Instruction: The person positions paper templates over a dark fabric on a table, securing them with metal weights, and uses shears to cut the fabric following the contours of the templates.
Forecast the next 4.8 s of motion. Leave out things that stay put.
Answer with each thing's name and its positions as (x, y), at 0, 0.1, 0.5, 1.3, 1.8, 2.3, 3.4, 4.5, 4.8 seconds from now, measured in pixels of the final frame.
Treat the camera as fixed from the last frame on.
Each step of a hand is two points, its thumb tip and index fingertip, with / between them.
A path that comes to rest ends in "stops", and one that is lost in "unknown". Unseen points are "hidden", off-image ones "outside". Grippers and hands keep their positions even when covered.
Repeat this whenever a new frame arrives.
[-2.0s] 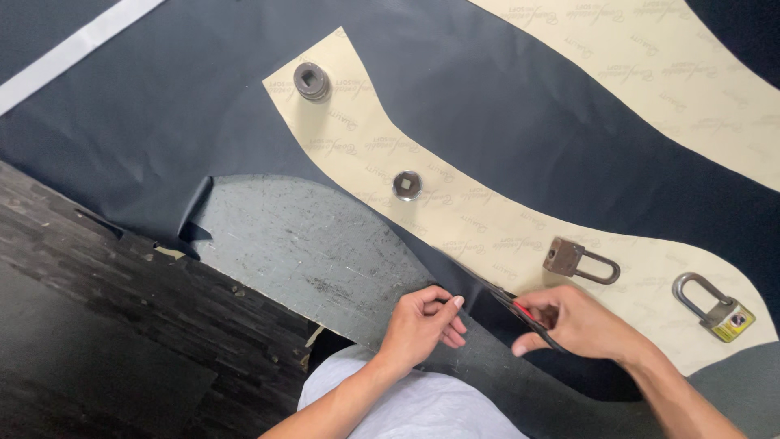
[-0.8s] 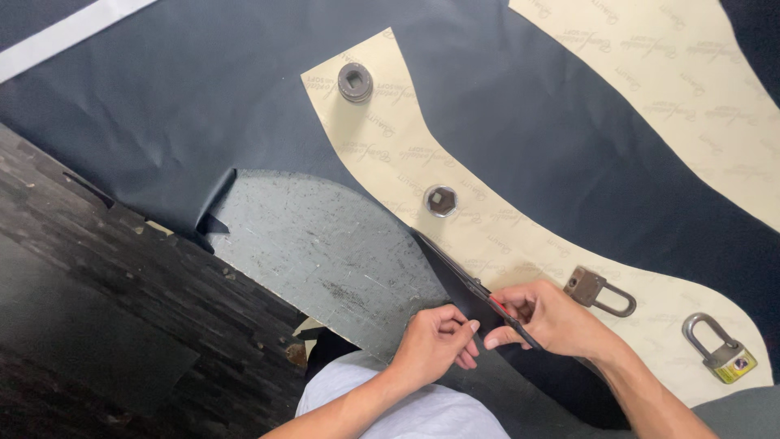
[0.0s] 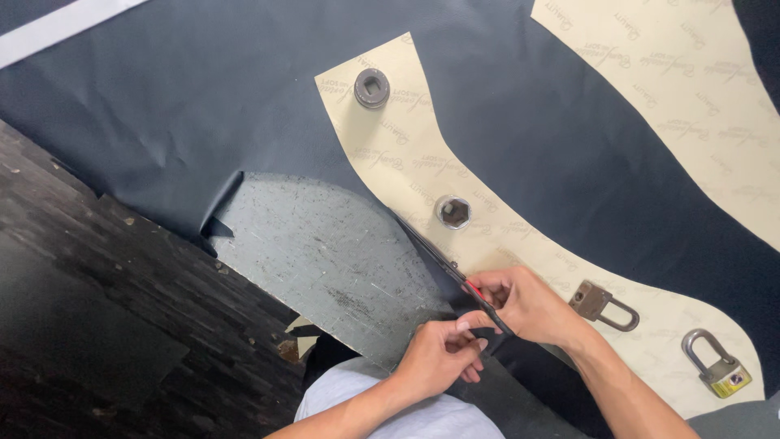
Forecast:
shears with red and black handles: (458, 276) (457, 274) (437, 263) (411, 246) (409, 225) (406, 208) (406, 160) outside outside
curved strip of dark fabric: (518, 360) (517, 357) (511, 353) (493, 344) (489, 354) (484, 345) (486, 324) (521, 381) (521, 381)
left hand: (482, 343)/(479, 355) (483, 343)/(480, 355) (486, 345)/(481, 357) (492, 353)/(488, 361) (490, 368)/(476, 375) (490, 370)/(476, 380) (488, 356)/(476, 364) (677, 421)/(743, 394) (651, 419)/(734, 391)
right hand: (459, 325)/(482, 316) (457, 322)/(485, 314) (434, 312)/(456, 304) (401, 291)/(412, 275) (393, 274)/(405, 258) (386, 252)/(397, 238) (378, 207)/(400, 207) outside outside

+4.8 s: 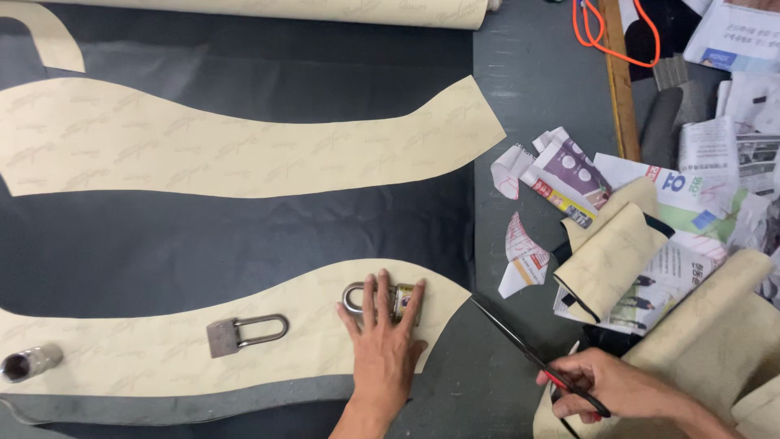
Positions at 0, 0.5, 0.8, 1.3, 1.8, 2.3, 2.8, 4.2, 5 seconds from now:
shears with red and black handles: (534, 357) (540, 340) (538, 341) (533, 342) (531, 337) (527, 330) (519, 323) (491, 287) (483, 275)
left hand: (423, 347)/(422, 278) (427, 347)/(429, 285) (429, 351)/(430, 293) (429, 352)/(433, 292) (428, 353)/(431, 290) (431, 354)/(431, 292) (436, 357)/(417, 291) (451, 357)/(406, 305) (456, 366)/(405, 292)
right hand: (553, 412)/(540, 387) (561, 384)/(539, 354) (559, 389)/(542, 360) (548, 389)/(535, 358) (546, 385)/(535, 357) (541, 373)/(531, 349) (535, 366)/(527, 341) (516, 322)/(503, 304) (508, 310)/(505, 291)

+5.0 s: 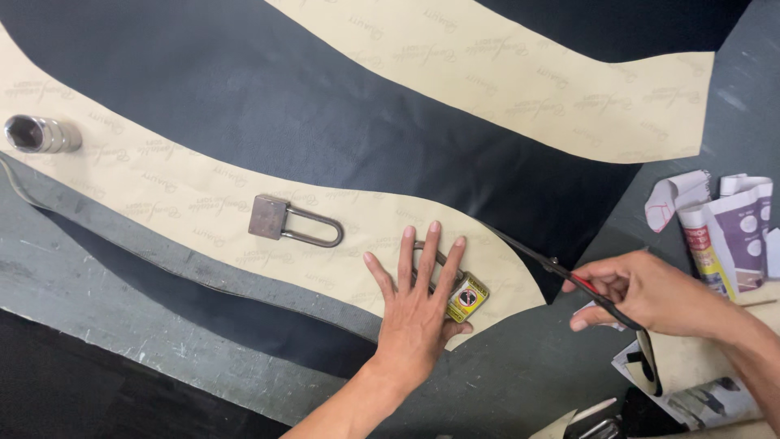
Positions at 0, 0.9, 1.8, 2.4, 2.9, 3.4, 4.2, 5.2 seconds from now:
shears with red and black handles: (558, 268) (531, 238) (488, 210) (464, 204) (404, 200) (368, 194) (318, 173) (278, 162)
left hand: (469, 340)/(462, 242) (480, 341)/(467, 245) (486, 339)/(482, 250) (358, 277)/(317, 217) (354, 271)/(314, 223) (353, 263)/(310, 213) (242, 222)/(203, 183) (202, 207)/(168, 153)
right hand: (565, 324)/(569, 296) (548, 290)/(549, 259) (526, 257)/(519, 233) (490, 251)/(493, 220) (425, 254)/(439, 217) (372, 248)/(392, 217) (317, 222)/(337, 196) (267, 209)/(294, 190)

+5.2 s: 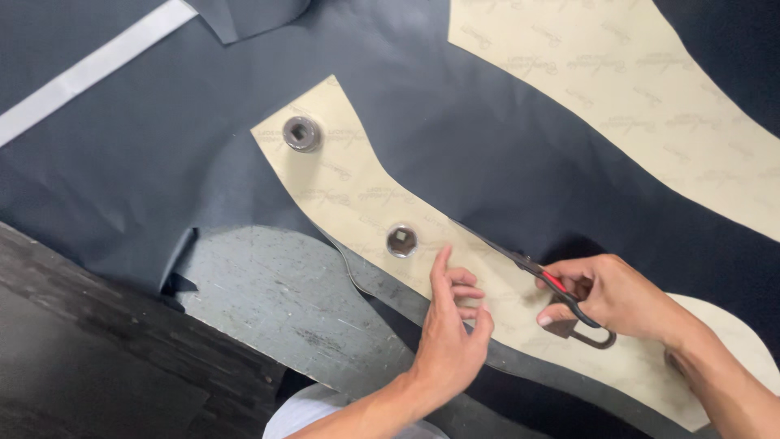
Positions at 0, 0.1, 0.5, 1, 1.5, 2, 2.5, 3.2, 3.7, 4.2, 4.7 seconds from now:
shears with red and black handles: (531, 267) (533, 266) (527, 267) (510, 255) (477, 242) (454, 241) (434, 235) (422, 205) (410, 179) (446, 131) (492, 19)
left hand: (484, 313)/(445, 248) (481, 312)/(445, 252) (437, 270)/(422, 225) (445, 272)/(426, 241) (448, 266)/(427, 238) (443, 281)/(422, 235) (379, 213)/(369, 159) (376, 208)/(364, 143) (380, 205)/(357, 136) (343, 150)/(308, 110) (364, 134)/(310, 99)
right hand: (535, 320)/(535, 292) (536, 318)/(540, 292) (529, 319)/(534, 292) (502, 306)/(513, 279) (470, 296)/(493, 281) (448, 301)/(471, 288) (423, 296)/(438, 280) (406, 258)/(424, 245) (394, 229)/(414, 216) (461, 172)/(461, 176) (567, 10)/(531, 20)

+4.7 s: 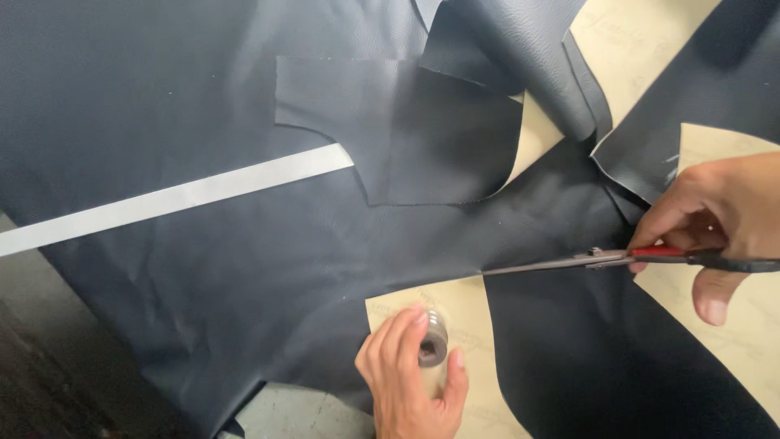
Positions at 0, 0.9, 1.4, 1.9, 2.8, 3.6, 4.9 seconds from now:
shears with red and black handles: (609, 257) (561, 257) (518, 274) (504, 263) outside outside outside
long curved beige template: (473, 378) (473, 378) (473, 378) (473, 378) (473, 378) (473, 378) (540, 386)
dark metal socket with square hole: (429, 341) (429, 341) (429, 341) (429, 341) (423, 410) outside outside
shiny hex socket: outside outside outside outside (434, 411) outside outside
left hand: (456, 350)/(417, 315) (460, 345)/(428, 322) (460, 351)/(429, 330) (465, 338)/(437, 315) outside/(476, 438) outside (519, 414)/(506, 385)
right hand: (709, 317)/(646, 268) (635, 315)/(599, 268) (589, 342)/(555, 291) (571, 330)/(553, 282) outside outside outside

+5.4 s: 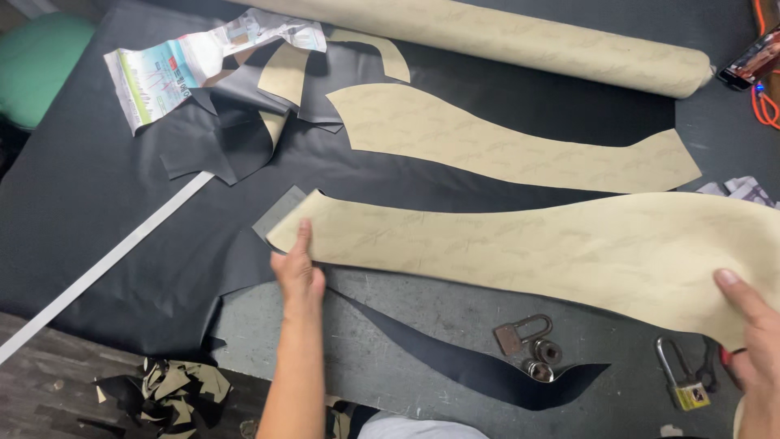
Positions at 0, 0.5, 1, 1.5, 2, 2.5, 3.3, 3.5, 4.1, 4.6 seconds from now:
long curved beige template: (536, 252) (496, 295) (469, 280) outside outside outside outside hidden hidden hidden
long curved beige template: (512, 155) (512, 155) (512, 155) (512, 155) (512, 155) (512, 155) (512, 155) (512, 155) (583, 171) (581, 189)
left hand: (308, 225)/(295, 217) (327, 261)/(305, 239) (497, 350)/(511, 305) (438, 313)/(438, 292) (443, 321)/(440, 297) (443, 325)/(440, 304) (434, 336)/(432, 315) (432, 336)/(430, 314) (523, 204)/(517, 173) (494, 208)/(485, 181)
right hand: (712, 276)/(720, 262) (650, 282)/(691, 244) (499, 286)/(503, 261) outside outside outside outside outside (706, 321)/(698, 304) (651, 254)/(664, 219)

